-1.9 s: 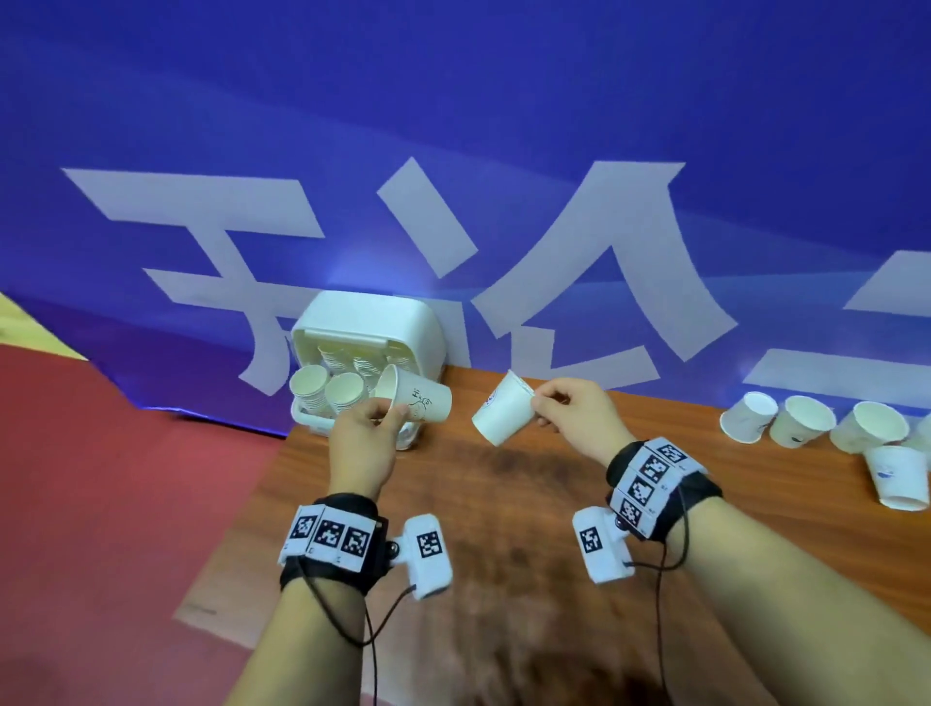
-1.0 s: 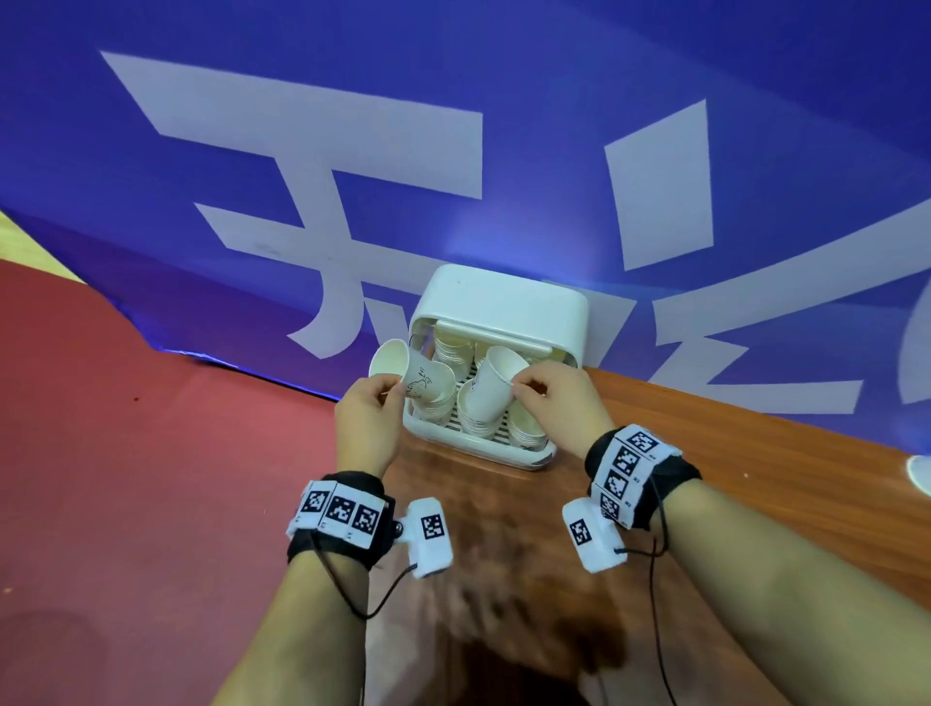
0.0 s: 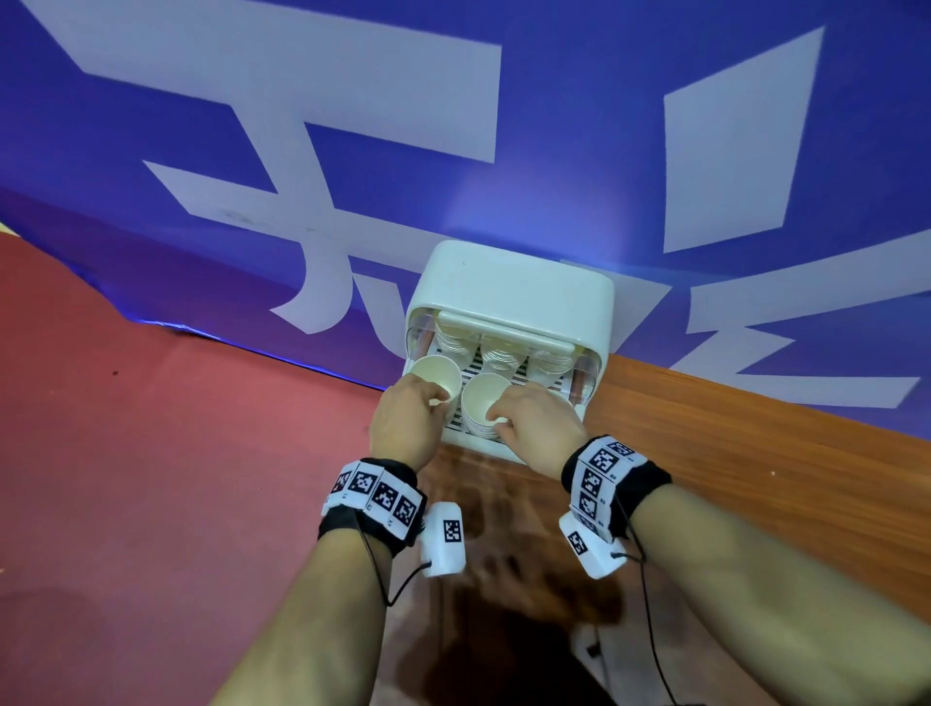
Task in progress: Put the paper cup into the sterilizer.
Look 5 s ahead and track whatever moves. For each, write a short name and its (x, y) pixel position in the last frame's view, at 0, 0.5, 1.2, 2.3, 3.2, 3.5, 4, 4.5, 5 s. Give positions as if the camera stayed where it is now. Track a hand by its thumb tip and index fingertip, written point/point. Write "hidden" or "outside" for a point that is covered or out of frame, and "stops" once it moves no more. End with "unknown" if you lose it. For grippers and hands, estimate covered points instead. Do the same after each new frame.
white paper cup: (484, 397) (507, 413) hidden hidden hidden hidden hidden hidden hidden
white paper cup: outside outside outside outside outside outside outside outside (722, 661)
left hand: (448, 402)/(447, 398) (491, 396)/(501, 390) outside outside outside outside outside outside outside
right hand: (498, 420)/(488, 418) (594, 416)/(581, 393) outside outside outside outside outside outside outside

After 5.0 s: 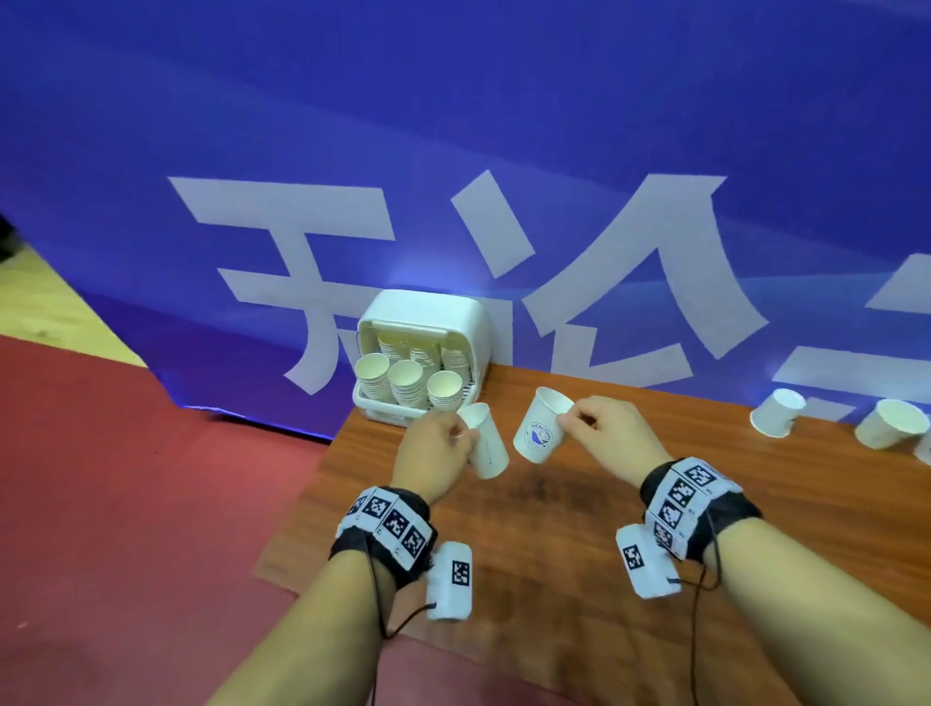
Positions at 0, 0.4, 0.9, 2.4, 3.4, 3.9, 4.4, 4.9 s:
white paper cup: (483, 441) (410, 445) (394, 406) (374, 371) hidden hidden hidden hidden
white paper cup with blue logo: (543, 425) (456, 413) (442, 374) (390, 356) (388, 356) hidden hidden hidden
left hand: (476, 430)/(467, 444) (395, 434)/(393, 444) (379, 399)/(380, 405) (363, 372)/(368, 378) (375, 355)/(382, 355) (522, 408)/(528, 406) (708, 471)/(710, 469) (784, 467)/(789, 465)
right hand: (562, 417)/(572, 438) (475, 409)/(484, 425) (463, 377)/(464, 390) (401, 378)/(405, 385) (424, 367)/(424, 362) (592, 427)/(587, 402) (818, 525)/(814, 496) (910, 539)/(914, 510)

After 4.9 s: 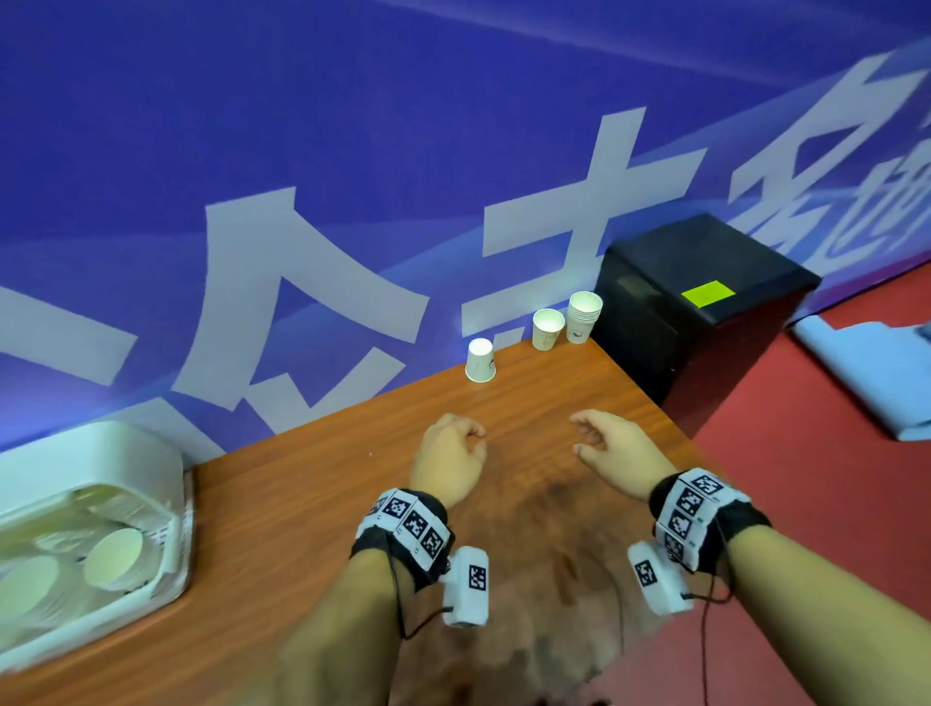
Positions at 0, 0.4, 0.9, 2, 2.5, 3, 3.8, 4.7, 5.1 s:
white paper cup with blue logo: (480, 360) (480, 360) (480, 360) (486, 359) (486, 376) (501, 355) (423, 437) (56, 695) outside
white paper cup with dark print: (547, 329) (547, 329) (547, 329) (542, 348) (551, 352) (560, 355) (489, 479) (160, 703) (1, 619)
left hand: (481, 440)/(485, 433) (492, 404)/(494, 394) (504, 376)/(499, 366) (496, 366)/(497, 335) (489, 378)/(489, 358) (513, 359)/(491, 353) (431, 474)/(399, 425) outside outside
right hand: (574, 447)/(568, 420) (577, 400)/(570, 378) (579, 360)/(569, 348) (554, 354)/(550, 351) (564, 358)/(566, 358) (569, 346)/(559, 332) (472, 448)/(463, 444) outside/(96, 681) (26, 591)/(49, 601)

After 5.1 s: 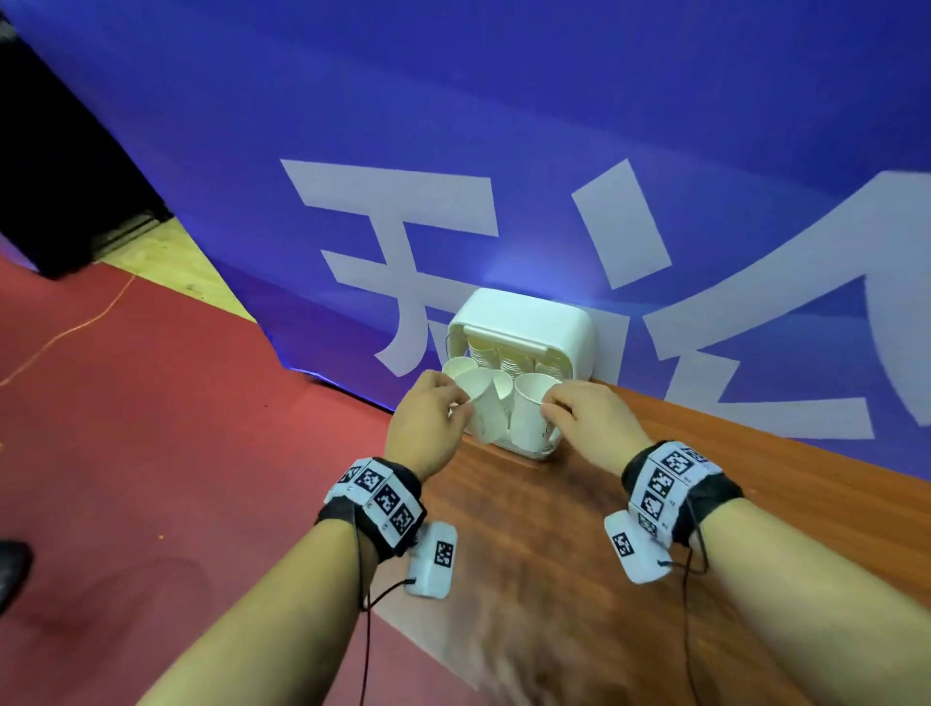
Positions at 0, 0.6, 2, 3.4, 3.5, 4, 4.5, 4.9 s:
white paper cup with blue logo: (482, 403) (424, 333) (451, 357) (438, 365) hidden hidden hidden hidden
white paper cup with dark print: (531, 410) (475, 345) (482, 367) (468, 380) hidden hidden hidden hidden
left hand: (469, 403)/(468, 406) (425, 349)/(430, 353) (458, 379)/(455, 389) (525, 415)/(533, 397) (565, 449)/(573, 430) (859, 673)/(850, 619) outside outside
right hand: (547, 404)/(551, 420) (498, 352)/(497, 362) (493, 391)/(497, 401) (580, 437)/(581, 415) (630, 477)/(630, 449) outside outside outside

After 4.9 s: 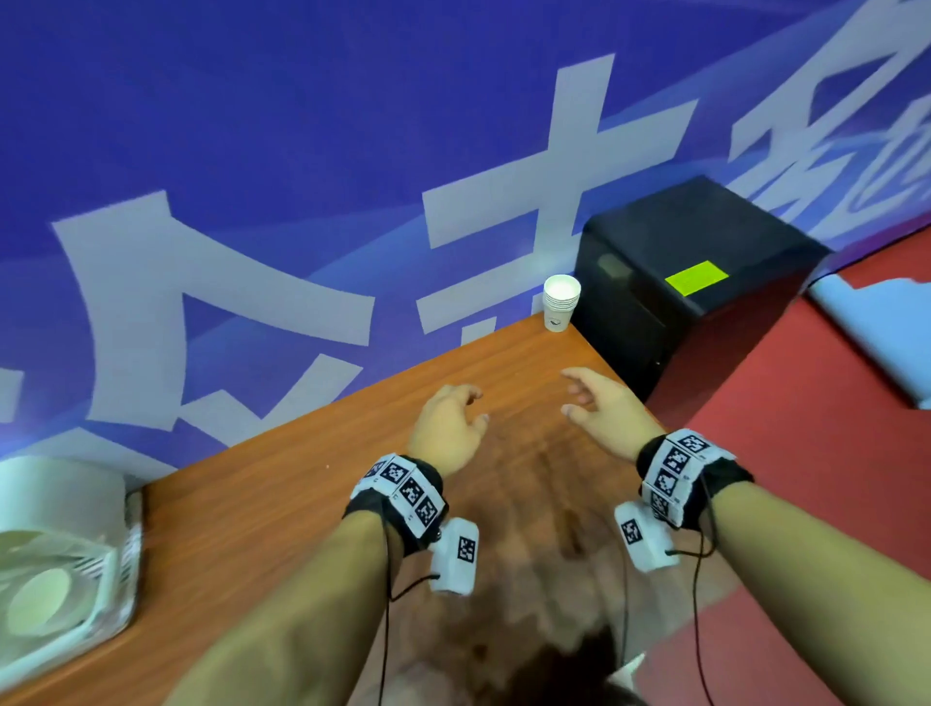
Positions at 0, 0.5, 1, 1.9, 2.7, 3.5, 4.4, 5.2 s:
stack of white paper cups with logo: (560, 301) (560, 301) (557, 301) (533, 324) (352, 526) outside outside (3, 590)
left hand: (485, 413)/(480, 390) (540, 348)/(530, 334) (529, 344)/(521, 331) (550, 321)/(517, 284) (391, 569)/(309, 509) outside outside outside
right hand: (564, 410)/(561, 374) (591, 335)/(589, 309) (568, 317)/(567, 287) (564, 327)/(548, 312) (361, 553)/(342, 493) outside outside outside

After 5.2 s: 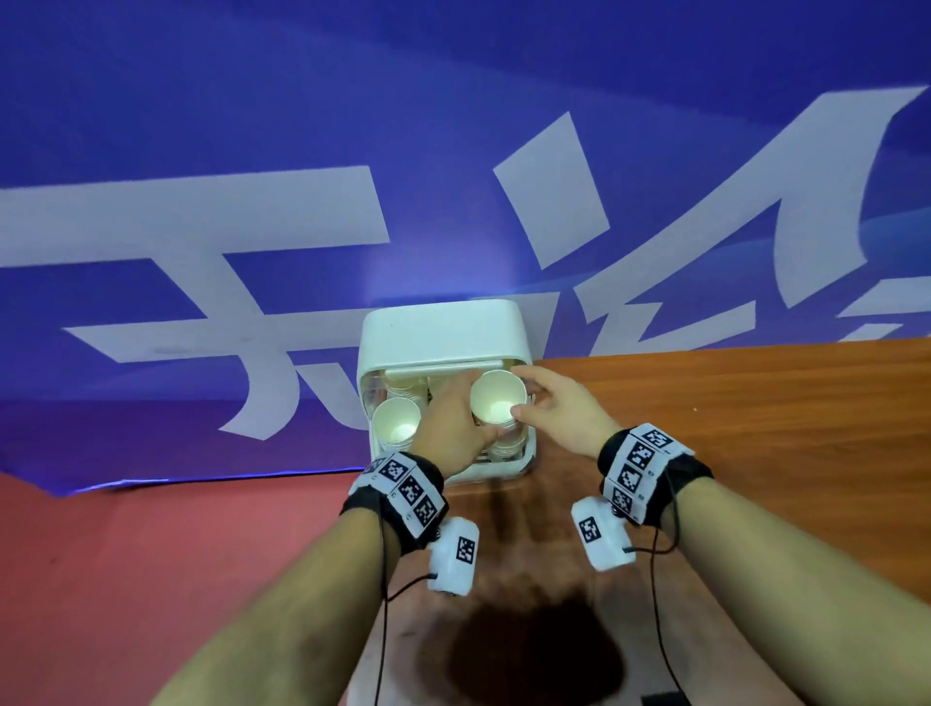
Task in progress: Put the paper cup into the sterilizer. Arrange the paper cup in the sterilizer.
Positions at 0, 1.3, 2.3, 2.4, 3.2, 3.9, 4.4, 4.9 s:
stack of white paper cups with logo: (499, 405) (510, 420) (498, 421) (505, 418) (496, 415) (502, 392) (496, 402) (499, 403)
stack of white paper cups: (396, 425) (396, 425) (405, 422) (402, 423) (398, 429) (406, 407) stops
stack of white paper cups: (445, 431) (445, 431) (445, 431) (445, 431) (449, 432) (455, 408) stops
left hand: (517, 429)/(497, 386) (518, 443)/(491, 404) (418, 446)/(418, 410) (413, 450)/(412, 416) (434, 451)/(436, 443) (443, 425)/(443, 416) (415, 427)/(408, 433) (442, 403)/(446, 426)
right hand: (513, 410)/(508, 371) (514, 438)/(515, 393) (504, 443)/(479, 400) (508, 445)/(469, 399) (498, 449)/(466, 431) (486, 419)/(468, 400) (497, 414)/(510, 407) (492, 403)/(500, 424)

